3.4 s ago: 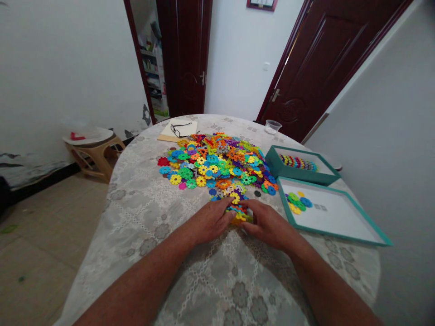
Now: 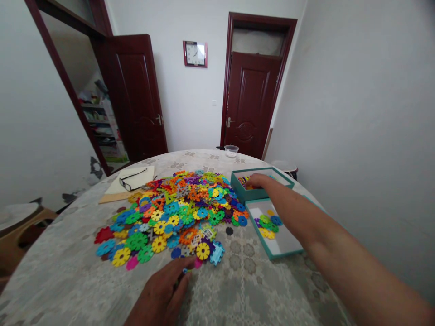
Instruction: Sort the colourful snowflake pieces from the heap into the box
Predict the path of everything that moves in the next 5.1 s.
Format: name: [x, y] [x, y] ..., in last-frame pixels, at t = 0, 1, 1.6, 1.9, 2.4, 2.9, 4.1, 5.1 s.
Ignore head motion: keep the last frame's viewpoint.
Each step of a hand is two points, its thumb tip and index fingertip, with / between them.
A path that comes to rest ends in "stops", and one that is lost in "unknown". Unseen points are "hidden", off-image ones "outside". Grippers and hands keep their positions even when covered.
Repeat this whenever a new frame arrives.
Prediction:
stack of snowflake pieces with purple end: hidden hidden hidden [210, 263] [219, 257] [220, 263] [202, 271] [188, 281]
left hand: [191, 273]/[197, 262] [160, 260]/[165, 251] [185, 285]/[189, 263] [192, 290]/[193, 266] [190, 295]/[193, 256] [187, 290]/[197, 255] [200, 282]/[202, 251] [181, 289]/[186, 281]
right hand: [246, 185]/[250, 186] [246, 180]/[254, 184] [208, 267]/[204, 246] [211, 270]/[204, 261] [219, 253]/[214, 245] [221, 253]/[212, 245] [205, 290]/[195, 268] [228, 247]/[224, 239]

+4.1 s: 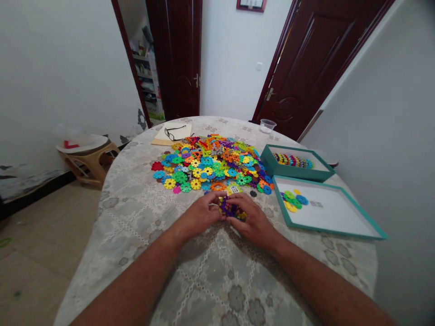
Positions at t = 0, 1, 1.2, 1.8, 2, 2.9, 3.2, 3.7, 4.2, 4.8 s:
stack of snowflake pieces with purple end: [229, 208] [215, 212] [217, 213] [228, 213] [227, 218] [225, 213] stops
left hand: [227, 215]/[230, 196] [210, 215]/[214, 212] [211, 213]/[214, 212] [222, 220]/[232, 205] [222, 220]/[230, 210] [220, 218]/[222, 216] [220, 218]/[224, 212] [221, 219]/[230, 212] [221, 219]/[226, 214] [220, 218]/[227, 199]
right hand: [229, 221]/[225, 204] [250, 202]/[247, 195] [241, 215]/[242, 204] [238, 214]/[239, 219] [234, 215]/[236, 225] [226, 192]/[223, 192] [239, 203]/[237, 206] [230, 208]/[231, 214] [227, 203]/[224, 195] [232, 211]/[235, 217]

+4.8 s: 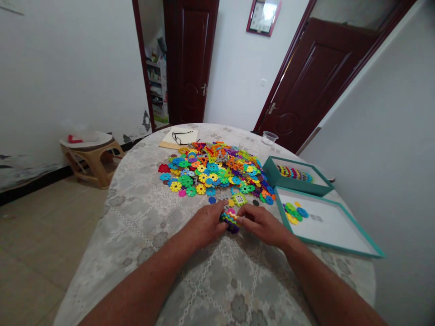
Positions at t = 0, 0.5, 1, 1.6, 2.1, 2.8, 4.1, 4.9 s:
left hand: [225, 224]/[232, 206] [228, 228]/[231, 221] [227, 227]/[231, 220] [228, 229]/[231, 218] [230, 232]/[230, 221] [229, 232]/[232, 222] [229, 234]/[232, 223] [225, 235]/[234, 204]
right hand: [238, 218]/[240, 224] [239, 206]/[241, 199] [248, 207]/[244, 213] [237, 219]/[235, 224] [233, 209]/[229, 203] [230, 207]/[226, 194] [243, 236]/[237, 216] [237, 235]/[228, 211]

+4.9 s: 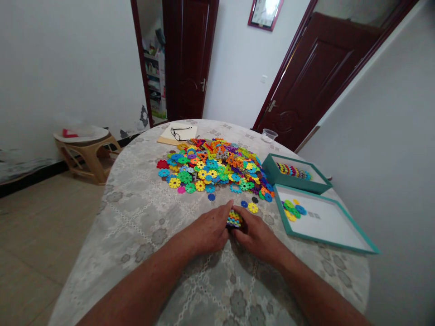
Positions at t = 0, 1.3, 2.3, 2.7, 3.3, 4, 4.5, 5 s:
stack of snowflake pieces with purple end: [234, 219] hidden [283, 168] [286, 168] hidden hidden hidden hidden
yellow snowflake piece: [253, 207] [253, 207] [253, 207] [253, 207] [253, 207] [247, 214] [244, 215] [236, 218]
left hand: [224, 232]/[233, 202] [223, 219]/[233, 207] [224, 219]/[233, 212] [219, 209]/[225, 204] [215, 220]/[216, 213] [218, 219]/[220, 208] [219, 217]/[219, 211] [227, 221]/[230, 215]

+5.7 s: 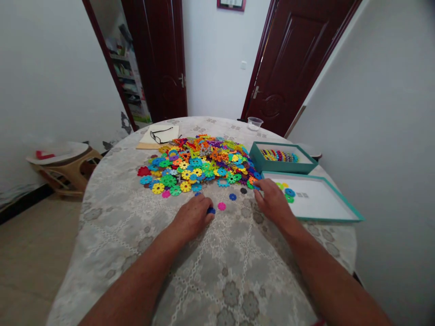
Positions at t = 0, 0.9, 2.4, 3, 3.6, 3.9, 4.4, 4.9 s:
small pink disc: [222, 206] [222, 206] [222, 206] [216, 214] [227, 202] [232, 197] [277, 185] [277, 185]
small dark blue disc: [232, 197] [231, 198] [226, 206] hidden hidden hidden hidden hidden
small black disc: [243, 190] [236, 195] [227, 205] hidden hidden hidden hidden hidden
small dark blue disc: [211, 211] [210, 210] [211, 208] [209, 205] [226, 207] [237, 200] hidden hidden
left hand: [210, 215]/[211, 211] [210, 214]/[209, 211] [206, 209]/[211, 209] [203, 206]/[208, 206] [220, 211]/[223, 215] [217, 208]/[224, 209] [186, 191]/[190, 185] [140, 178]/[132, 171]
right hand: [256, 191]/[252, 186] [237, 198]/[234, 189] [225, 211]/[222, 211] [219, 217]/[218, 214] [221, 195]/[217, 203] [230, 193]/[232, 194] [284, 174]/[282, 172] [222, 213]/[216, 211]

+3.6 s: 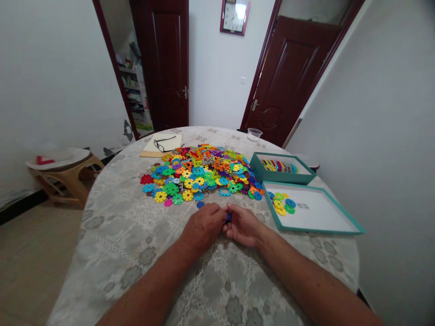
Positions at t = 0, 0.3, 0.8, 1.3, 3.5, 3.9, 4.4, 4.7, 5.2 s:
small pink disc: [229, 212] [234, 206] [278, 196] stops
small dark blue disc: [228, 217] [240, 210] hidden hidden hidden hidden hidden hidden hidden
handful of mixed snowflake pieces: hidden hidden hidden hidden [216, 210] [220, 212] [222, 210] stops
left hand: [223, 221]/[226, 225] [221, 218]/[227, 218] [190, 200]/[193, 194] [144, 186]/[136, 179] [213, 201]/[211, 198] [218, 203]/[215, 199] [220, 204]/[217, 197] [219, 206]/[218, 195] [220, 208]/[219, 200]
right hand: [223, 205]/[220, 213] [234, 202]/[235, 203] [285, 185]/[283, 183] [225, 223]/[219, 221] [221, 219]/[220, 210] [224, 217]/[223, 208] [229, 210]/[228, 207] [232, 205]/[231, 203] [231, 208]/[230, 201]

